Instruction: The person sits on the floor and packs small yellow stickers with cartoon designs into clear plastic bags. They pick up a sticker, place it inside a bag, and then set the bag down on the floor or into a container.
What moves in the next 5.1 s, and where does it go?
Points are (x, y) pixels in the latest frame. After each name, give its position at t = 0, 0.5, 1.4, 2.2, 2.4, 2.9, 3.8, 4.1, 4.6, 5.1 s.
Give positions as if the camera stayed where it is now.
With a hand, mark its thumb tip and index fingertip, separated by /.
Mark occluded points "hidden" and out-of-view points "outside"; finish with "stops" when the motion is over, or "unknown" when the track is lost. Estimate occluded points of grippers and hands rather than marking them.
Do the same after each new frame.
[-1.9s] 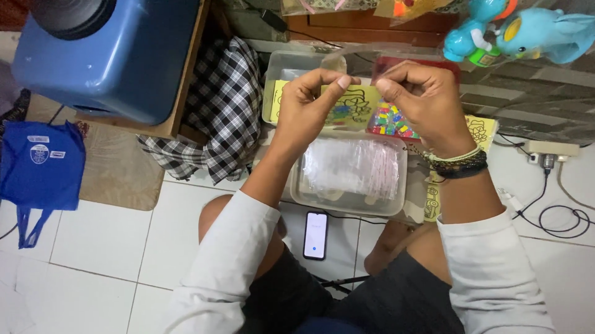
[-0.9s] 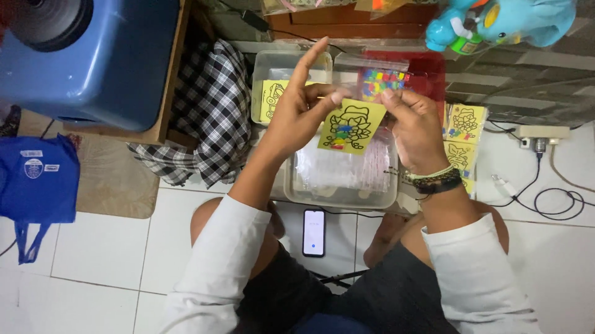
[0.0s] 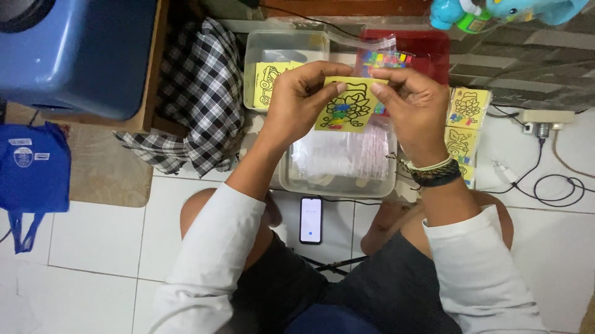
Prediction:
bagged yellow flower sticker: (347, 105) (340, 110) (347, 117) (354, 95) (365, 90) (535, 78) (457, 128) (449, 133) (455, 143) (455, 143)
left hand: (342, 88)/(348, 73) (335, 94)/(333, 89) (330, 100)/(326, 101) (330, 82)/(326, 79) (335, 77)/(330, 74) (365, 98)/(368, 89) (306, 165)/(311, 139) (308, 168)/(310, 139) (314, 161)/(313, 138) (311, 164)/(315, 145)
right hand: (373, 91)/(374, 74) (373, 95)/(373, 86) (373, 91)/(376, 92) (379, 92)/(381, 87) (385, 90)/(388, 86) (534, 87)/(534, 90) (457, 136)/(458, 134) (452, 141)/(451, 139) (444, 195)/(461, 204) (479, 185)/(474, 186)

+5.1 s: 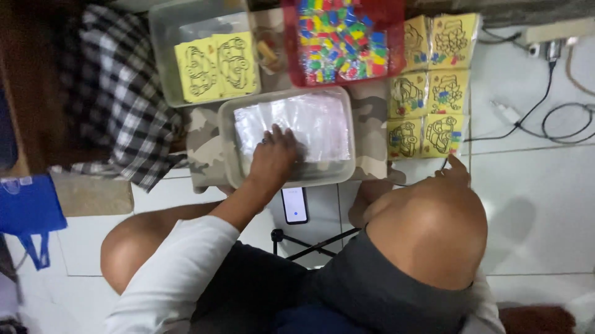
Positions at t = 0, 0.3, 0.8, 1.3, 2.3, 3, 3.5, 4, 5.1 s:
clear plastic bag: hidden hidden (266, 88) (281, 104) (286, 103) (269, 85) (270, 109) (270, 102) (113, 41)
left hand: (285, 151)/(286, 129) (286, 148)/(288, 145) (253, 121)/(265, 108) (254, 129)/(273, 104) (275, 110)/(273, 95) (255, 98)/(264, 94) (282, 133)/(291, 158) (274, 130)/(281, 106) (126, 75)/(113, 63)
right hand: (484, 141)/(480, 141) (552, 100)/(559, 93) (289, 110)/(289, 76) (293, 92)/(297, 87) (285, 110)/(289, 91) (293, 104)/(300, 114) (285, 137)/(276, 95) (292, 111)/(291, 91) (261, 87)/(256, 75)

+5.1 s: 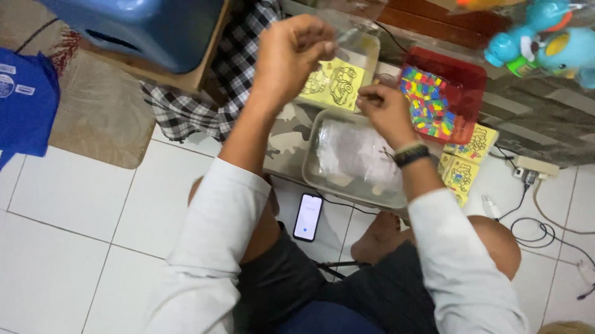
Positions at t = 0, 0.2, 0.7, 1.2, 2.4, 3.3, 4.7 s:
clear plastic bag: (349, 23) (334, 13) (323, 8) (352, 24) (426, 93) (414, 98) (395, 54)
yellow car sticker: (344, 84) (344, 84) (365, 84) (399, 85) (463, 75) (396, 124) (375, 75)
left hand: (332, 48)/(334, 36) (318, 46)/(321, 36) (313, 44)/(312, 34) (338, 61)/(337, 52) (408, 115)/(409, 111) (406, 118)/(409, 107) (360, 81)/(367, 66)
right hand: (361, 105)/(360, 94) (342, 83)/(339, 76) (353, 57)/(341, 54) (424, 90)/(428, 82) (488, 87)/(513, 62) (432, 116)/(424, 108) (436, 119)/(434, 108)

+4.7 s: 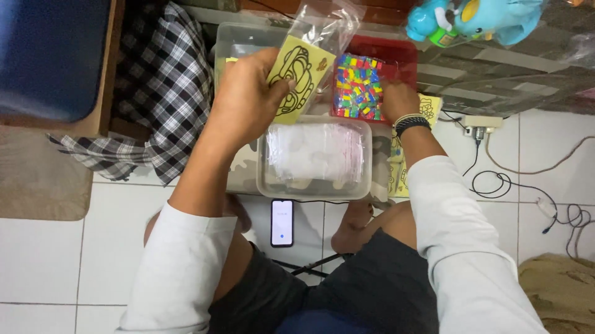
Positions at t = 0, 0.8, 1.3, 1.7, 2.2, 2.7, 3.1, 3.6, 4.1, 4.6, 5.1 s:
clear plastic bag: (314, 51) (321, 46) (328, 48) (339, 63) (335, 63) (334, 78) (346, 88) (346, 86) (347, 94) (343, 97) (343, 100)
yellow car sticker: (297, 79) (307, 77) (315, 79) (322, 85) (319, 85) (324, 91) (338, 105) (336, 106) (338, 110) stops
strip of colored sand packets: hidden (397, 90) (448, 34) (395, 84) (388, 46) (372, 65) (365, 71) (345, 77) (349, 86) (337, 88) (339, 91)
left hand: (285, 86)/(288, 69) (303, 81)/(305, 68) (308, 84)/(313, 68) (313, 92)/(316, 85) (313, 90)/(318, 80) (317, 100)/(318, 93) (333, 109)/(337, 98) (336, 98)/(335, 95) (337, 105)/(336, 98) (338, 106)/(335, 104) (336, 107)/(337, 103)
right hand: (387, 98)/(383, 87) (399, 94)/(390, 93) (451, 42)/(444, 18) (372, 90)/(386, 83) (384, 51)/(391, 43) (371, 76)/(368, 61) (378, 67)/(375, 54) (367, 62)/(366, 65) (373, 70)/(371, 72) (355, 83)/(354, 65) (357, 78)/(354, 70)

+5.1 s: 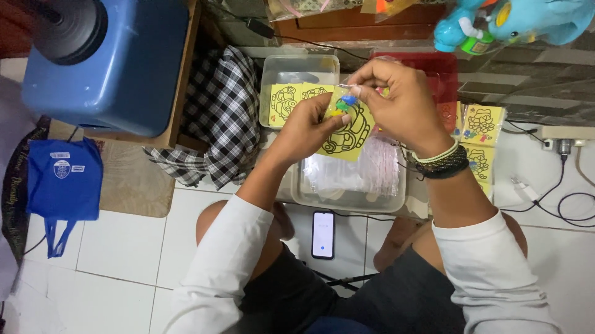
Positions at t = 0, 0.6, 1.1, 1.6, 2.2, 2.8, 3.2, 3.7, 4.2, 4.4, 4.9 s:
clear plastic bag: (350, 113) (356, 105) (360, 97) (347, 85) (297, 71) (282, 71) (287, 66) (290, 62) (334, 90) (341, 97) (341, 101)
yellow car sticker: (348, 125) (353, 120) (357, 115) (339, 101) (290, 93) (279, 86) (285, 82) (289, 83) (327, 105) (336, 110) (337, 115)
strip of colored sand packets: (343, 106) (347, 101) (351, 139) (330, 123) (284, 115) (276, 115) (283, 113) (289, 114) (319, 127) (326, 131) (327, 138)
left hand: (346, 120)/(347, 117) (351, 116)/(354, 108) (349, 113)/(354, 105) (326, 105)/(329, 90) (276, 93)/(276, 85) (267, 90)/(267, 83) (274, 88)/(274, 81) (277, 86)/(280, 75) (317, 108)/(310, 110) (326, 113)/(320, 116) (328, 112)/(330, 107)
right hand: (359, 93)/(355, 86) (365, 96)/(366, 88) (372, 87)/(374, 82) (385, 73)/(384, 76) (346, 92)/(351, 90) (351, 92)/(350, 90) (349, 88)/(350, 90) (370, 52)/(372, 47) (387, 46)/(401, 44) (371, 62)/(382, 55) (372, 56)/(382, 48)

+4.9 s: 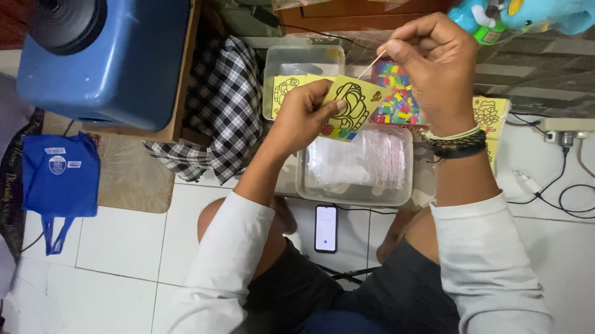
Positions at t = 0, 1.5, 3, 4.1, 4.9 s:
clear plastic bag: (354, 95) (351, 96) (347, 90) (347, 102) (360, 105)
strip of colored sand packets: (338, 133) (342, 135) (340, 121) (338, 134) (352, 137)
wooden toothpick: (371, 65) (350, 82) hidden hidden hidden
left hand: (341, 105)/(342, 100) (341, 96)/(343, 97) (337, 87)/(343, 78) (337, 81)/(344, 91) (343, 94)/(329, 47)
right hand: (390, 48)/(401, 40) (365, 81)/(363, 80) (368, 75)/(368, 73) (378, 89)/(373, 92) (392, 76)/(378, 88)

